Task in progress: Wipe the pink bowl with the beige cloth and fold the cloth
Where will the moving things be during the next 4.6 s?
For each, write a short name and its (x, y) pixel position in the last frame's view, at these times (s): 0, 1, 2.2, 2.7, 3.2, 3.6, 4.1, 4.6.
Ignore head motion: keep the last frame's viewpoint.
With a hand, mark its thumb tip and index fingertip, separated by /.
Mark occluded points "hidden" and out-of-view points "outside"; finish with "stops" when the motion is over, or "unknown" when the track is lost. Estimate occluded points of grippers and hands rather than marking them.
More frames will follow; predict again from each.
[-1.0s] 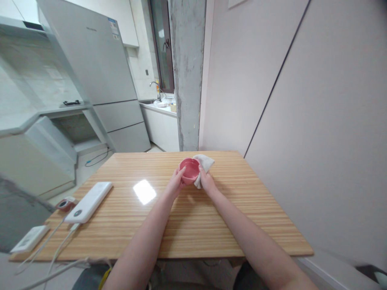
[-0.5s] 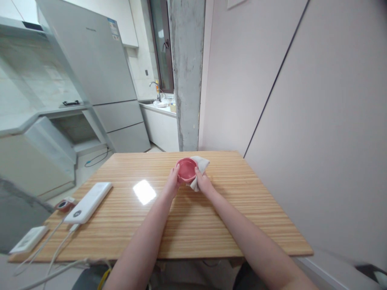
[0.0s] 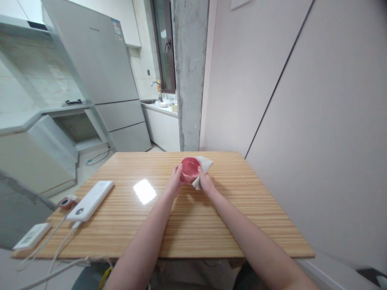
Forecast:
pink bowl: (190, 170) (189, 172) (191, 175) (186, 172) (183, 169) (186, 169) (229, 156) (239, 161)
beige cloth: (204, 168) (198, 183) (201, 182) (197, 184) (195, 190) (194, 196) (200, 191) (198, 186)
left hand: (183, 163)/(185, 163) (181, 164)/(187, 164) (186, 168)/(186, 168) (181, 168)/(183, 167) (175, 166)/(176, 163) (179, 165)/(181, 163) (197, 180)/(196, 176) (206, 201)/(204, 193)

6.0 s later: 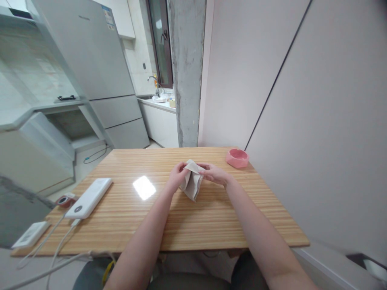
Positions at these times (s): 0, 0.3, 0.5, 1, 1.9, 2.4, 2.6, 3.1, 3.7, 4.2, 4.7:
beige cloth: (192, 180) (191, 173) (190, 173) (192, 172) (191, 170) (191, 171) (192, 171) (183, 172) (185, 171) (191, 172) (246, 187)
right hand: (198, 174)/(193, 165) (212, 161)/(212, 155) (213, 169)/(213, 163) (217, 166)/(214, 161) (214, 168)/(211, 164) (216, 172)/(213, 167) (216, 171)/(215, 167) (198, 178)/(195, 175) (201, 166)/(198, 167) (187, 180)/(190, 180) (251, 191)/(247, 182)

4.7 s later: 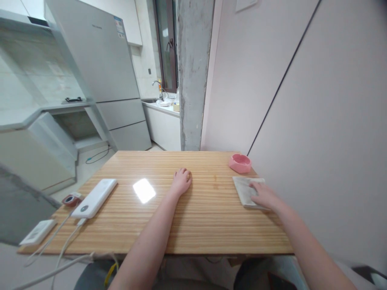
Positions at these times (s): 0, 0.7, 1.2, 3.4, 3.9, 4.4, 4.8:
pink bowl: (240, 164) (240, 164) (240, 164) (143, 165) stops
beige cloth: (249, 192) (255, 193) (255, 193) hidden (205, 195) (163, 195) (129, 195)
left hand: (190, 179)/(191, 175) (193, 182)/(197, 181) (193, 182)/(196, 181) (148, 172)/(143, 169) (162, 167)/(154, 160) unknown
right hand: (255, 197)/(250, 187) (187, 176)/(186, 178) (188, 177)/(186, 178) unknown

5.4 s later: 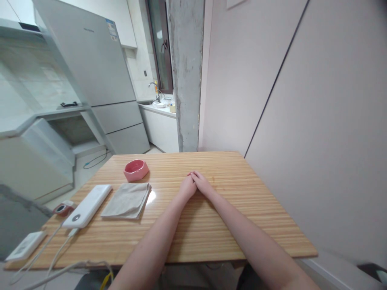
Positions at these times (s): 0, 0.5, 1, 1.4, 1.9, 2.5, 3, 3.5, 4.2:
pink bowl: (136, 170) (136, 170) (136, 170) (136, 169) (185, 166) (192, 171) stops
beige cloth: (128, 201) (128, 201) (128, 201) (128, 201) (128, 201) (128, 201) (128, 201) (146, 196) (215, 153)
right hand: (190, 173)/(189, 177) (189, 173)/(189, 176) (194, 169)/(192, 170) (195, 168)/(192, 172) (201, 166)/(201, 163) (199, 170)/(198, 166) (201, 168)/(199, 166) (202, 165)/(202, 160) (211, 161)/(207, 156)

